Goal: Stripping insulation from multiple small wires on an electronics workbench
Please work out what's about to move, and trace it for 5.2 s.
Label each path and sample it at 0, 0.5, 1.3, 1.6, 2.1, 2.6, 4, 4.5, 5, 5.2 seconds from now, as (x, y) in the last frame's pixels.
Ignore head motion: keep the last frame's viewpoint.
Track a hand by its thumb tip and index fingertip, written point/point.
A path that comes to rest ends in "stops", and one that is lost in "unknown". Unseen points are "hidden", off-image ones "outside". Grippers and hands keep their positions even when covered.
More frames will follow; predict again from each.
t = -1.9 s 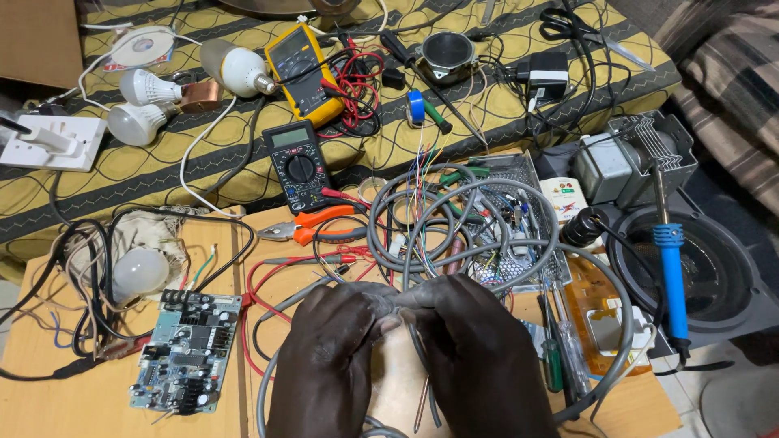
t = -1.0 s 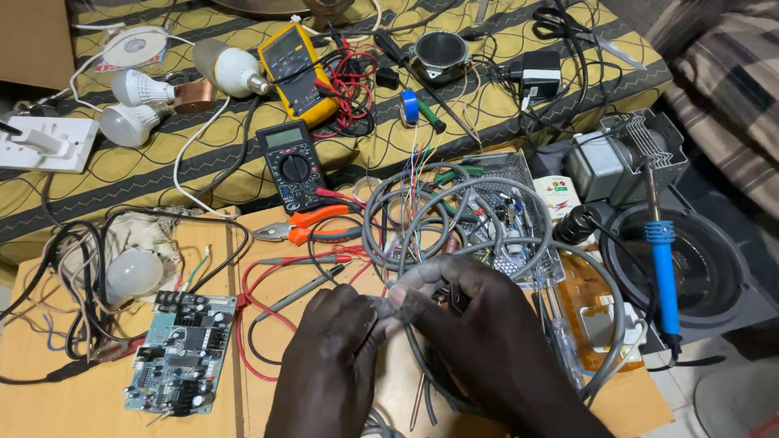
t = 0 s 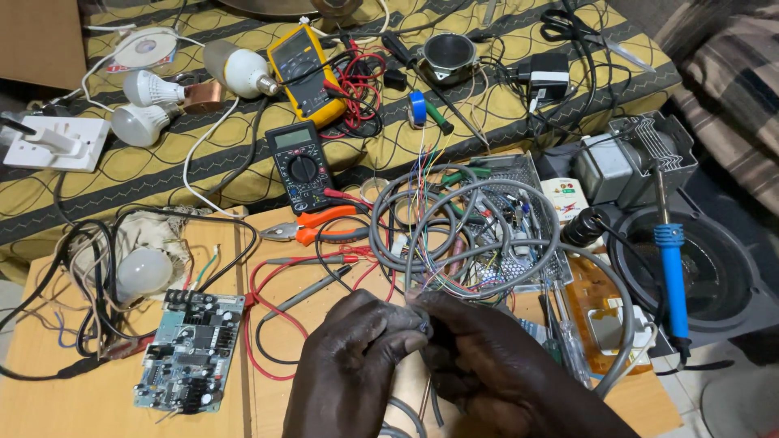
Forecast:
gray multi-core cable with exposed thin wires: (416, 324) (402, 312) (398, 303) (399, 302) (369, 304) (376, 307) (357, 341) (340, 347) (375, 332) (398, 330)
left hand: (415, 335)/(430, 333) (405, 325)/(413, 326) (395, 311)/(408, 316) (398, 310)/(397, 309) (368, 304)/(372, 301) (373, 304)/(391, 303) (375, 298)/(379, 346) (358, 291)/(352, 333) (379, 303)/(386, 351) (399, 325)/(403, 295)
right hand: (411, 292)/(428, 315) (399, 288)/(397, 297) (415, 267)/(414, 307) (414, 264)/(423, 309) (407, 285)/(424, 256) (391, 307)/(386, 286) (406, 277)/(388, 248) (378, 297)/(353, 306) (379, 300)/(367, 309) (398, 294)/(373, 307)

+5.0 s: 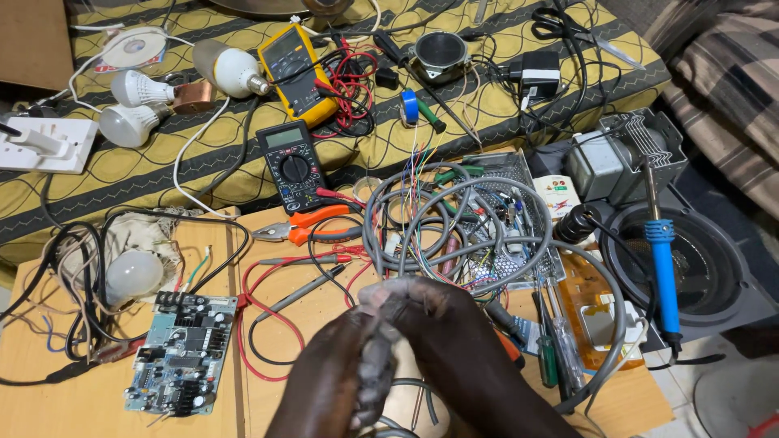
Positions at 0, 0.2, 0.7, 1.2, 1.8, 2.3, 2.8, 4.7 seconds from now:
gray multi-core cable with exposed thin wires: (371, 331) (394, 328) (401, 325) (405, 333) (370, 345) (329, 340) (318, 337) (297, 363)
left hand: (375, 302)/(382, 350) (395, 324)/(399, 294) (408, 334)/(408, 299) (413, 337)/(403, 312) (350, 286)/(369, 315) (325, 294)/(330, 290) (317, 293)/(325, 301) (296, 280)/(318, 287)
right hand: (375, 299)/(362, 308) (394, 292)/(369, 306) (394, 304)/(374, 321) (398, 313)/(369, 319) (382, 286)/(358, 293) (424, 318)/(363, 309) (310, 361)/(305, 354) (312, 398)/(309, 398)

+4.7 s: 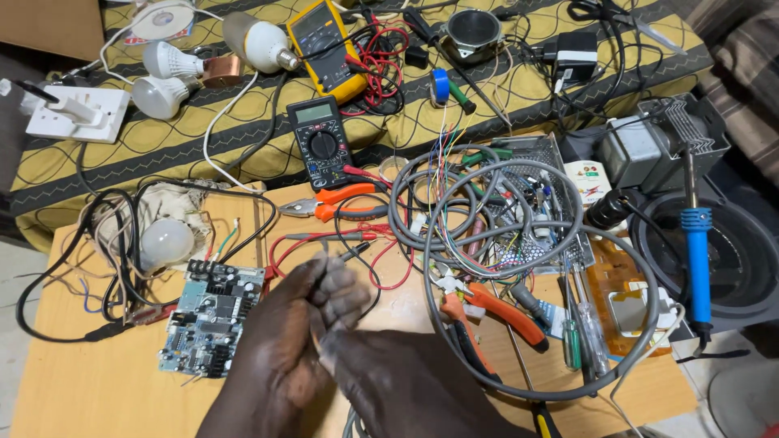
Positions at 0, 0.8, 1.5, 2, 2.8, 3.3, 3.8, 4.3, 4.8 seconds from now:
gray multi-core cable with exposed thin wires: (321, 335) (393, 361) (394, 352) (392, 354) (387, 358) (371, 367) (367, 371) (382, 349) (410, 344)
left hand: (321, 255)/(342, 263) (392, 287)/(397, 306) (383, 268)/(395, 278) (383, 284)/(386, 289) (391, 277)/(391, 293) (348, 258)/(355, 268) (354, 267)/(351, 270) (339, 271)/(343, 272) (396, 294)/(420, 302)
right hand: (336, 368)/(332, 369) (398, 275)/(392, 257) (441, 234)/(444, 225) (432, 257)/(423, 251) (445, 246)/(434, 250) (402, 434)/(428, 436) unknown

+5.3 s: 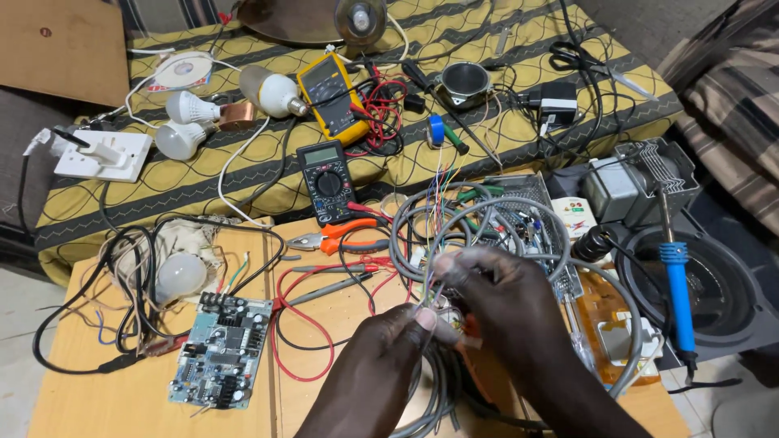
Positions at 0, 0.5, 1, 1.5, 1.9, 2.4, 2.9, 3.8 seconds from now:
gray multi-core cable with exposed thin wires: (428, 371) (409, 368) (412, 367) (401, 367) (399, 367) (390, 369) (396, 369) (397, 371)
left hand: (430, 307)/(456, 343) (398, 295)/(426, 303) (416, 316)/(421, 325) (398, 309)/(399, 319) (399, 309)/(404, 318) (384, 315)/(392, 323) (395, 310)/(398, 320) (398, 302)/(407, 315)
right hand: (440, 263)/(442, 280) (411, 298)/(397, 292) (414, 300)/(409, 298) (417, 300)/(410, 274) (430, 281)/(427, 268) (443, 274)/(439, 264) (415, 296)/(408, 298) (421, 287)/(423, 305)

